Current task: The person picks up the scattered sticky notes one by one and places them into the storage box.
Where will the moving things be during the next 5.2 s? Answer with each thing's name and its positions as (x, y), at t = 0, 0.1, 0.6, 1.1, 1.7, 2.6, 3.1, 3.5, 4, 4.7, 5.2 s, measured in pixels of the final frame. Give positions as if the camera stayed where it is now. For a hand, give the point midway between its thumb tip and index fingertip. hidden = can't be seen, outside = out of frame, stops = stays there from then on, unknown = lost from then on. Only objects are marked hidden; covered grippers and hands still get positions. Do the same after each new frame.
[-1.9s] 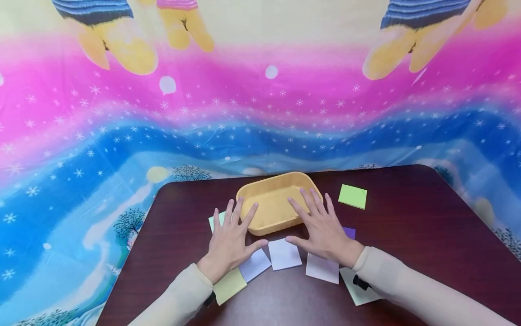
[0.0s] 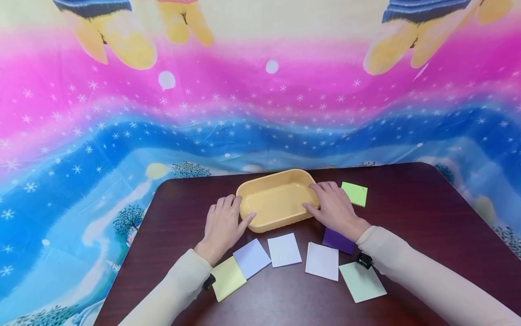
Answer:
left hand: (249, 206) (248, 205) (242, 203) (241, 210) (241, 209) (240, 207) (239, 206) (239, 206) (239, 206) (237, 204) (241, 196)
right hand: (310, 196) (311, 194) (316, 188) (321, 189) (322, 192) (324, 199) (325, 201) (324, 202) (324, 201) (320, 196) (317, 194)

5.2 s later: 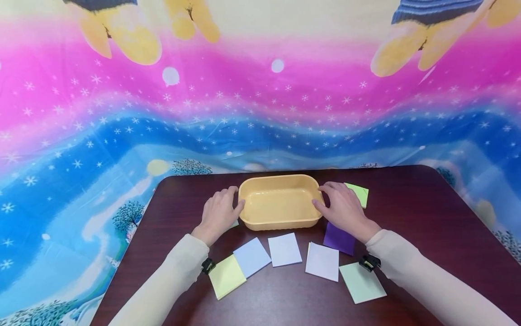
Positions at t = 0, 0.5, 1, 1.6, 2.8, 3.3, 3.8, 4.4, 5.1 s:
left hand: (242, 195) (250, 198) (257, 202) (263, 206) (281, 211) (287, 212) (294, 214) (301, 218) (310, 220)
right hand: (319, 196) (312, 200) (310, 203) (309, 206) (318, 204) (325, 200) (332, 195) (340, 194) (346, 191)

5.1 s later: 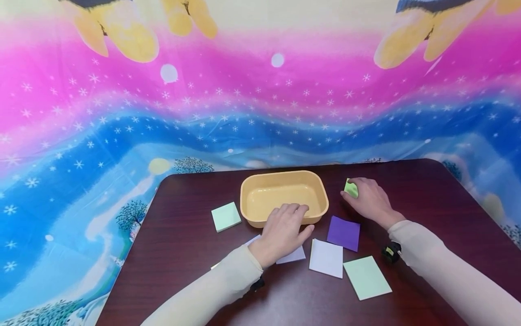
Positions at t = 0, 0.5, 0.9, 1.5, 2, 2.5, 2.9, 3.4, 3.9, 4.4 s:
left hand: (313, 218) (319, 220) (325, 221) (332, 219) (335, 219) (335, 218) (333, 218) (331, 216) (329, 217) (331, 210)
right hand: (349, 188) (355, 185) (357, 185) (359, 186) (359, 188) (359, 191) (359, 188) (359, 182) (355, 182) (353, 183)

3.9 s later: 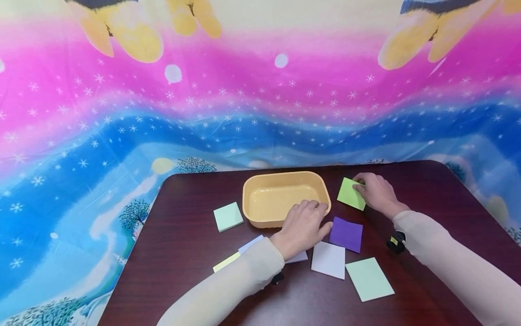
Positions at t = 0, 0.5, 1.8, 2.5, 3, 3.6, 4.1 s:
lime green sticky note pad: (353, 194) (352, 193) (345, 183) (338, 185) (328, 186) (319, 187) (315, 189)
left hand: (331, 218) (334, 211) (333, 200) (326, 194) (318, 193) (311, 191) (305, 191)
right hand: (358, 183) (355, 183) (348, 174) (340, 174) (330, 176) (322, 178) (318, 180)

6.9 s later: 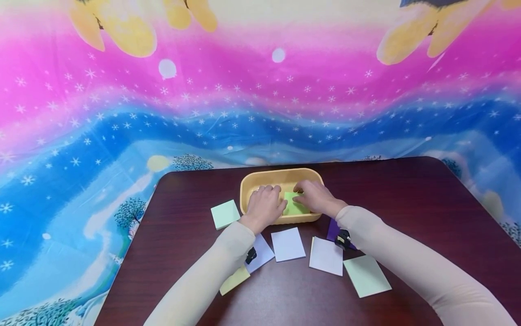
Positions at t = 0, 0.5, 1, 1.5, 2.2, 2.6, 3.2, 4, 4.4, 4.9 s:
left hand: (285, 198) (285, 198) (285, 198) (286, 196) (285, 196) (282, 196) (278, 196) (275, 196) (271, 196) (266, 195)
right hand: (296, 196) (296, 195) (296, 194) (296, 195) (293, 197) (290, 197) (288, 200) (284, 202) (281, 204) (276, 205)

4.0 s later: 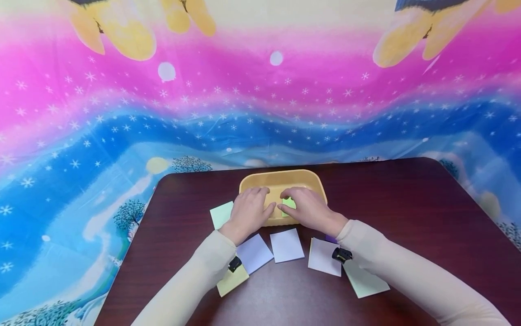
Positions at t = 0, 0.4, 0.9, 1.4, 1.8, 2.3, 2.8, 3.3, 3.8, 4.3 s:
left hand: (274, 197) (270, 197) (264, 196) (259, 196) (254, 197) (248, 197) (241, 199) (234, 200) (228, 203) (225, 207)
right hand: (283, 203) (279, 205) (275, 206) (269, 207) (267, 208) (264, 209) (260, 211) (253, 214) (249, 216) (246, 223)

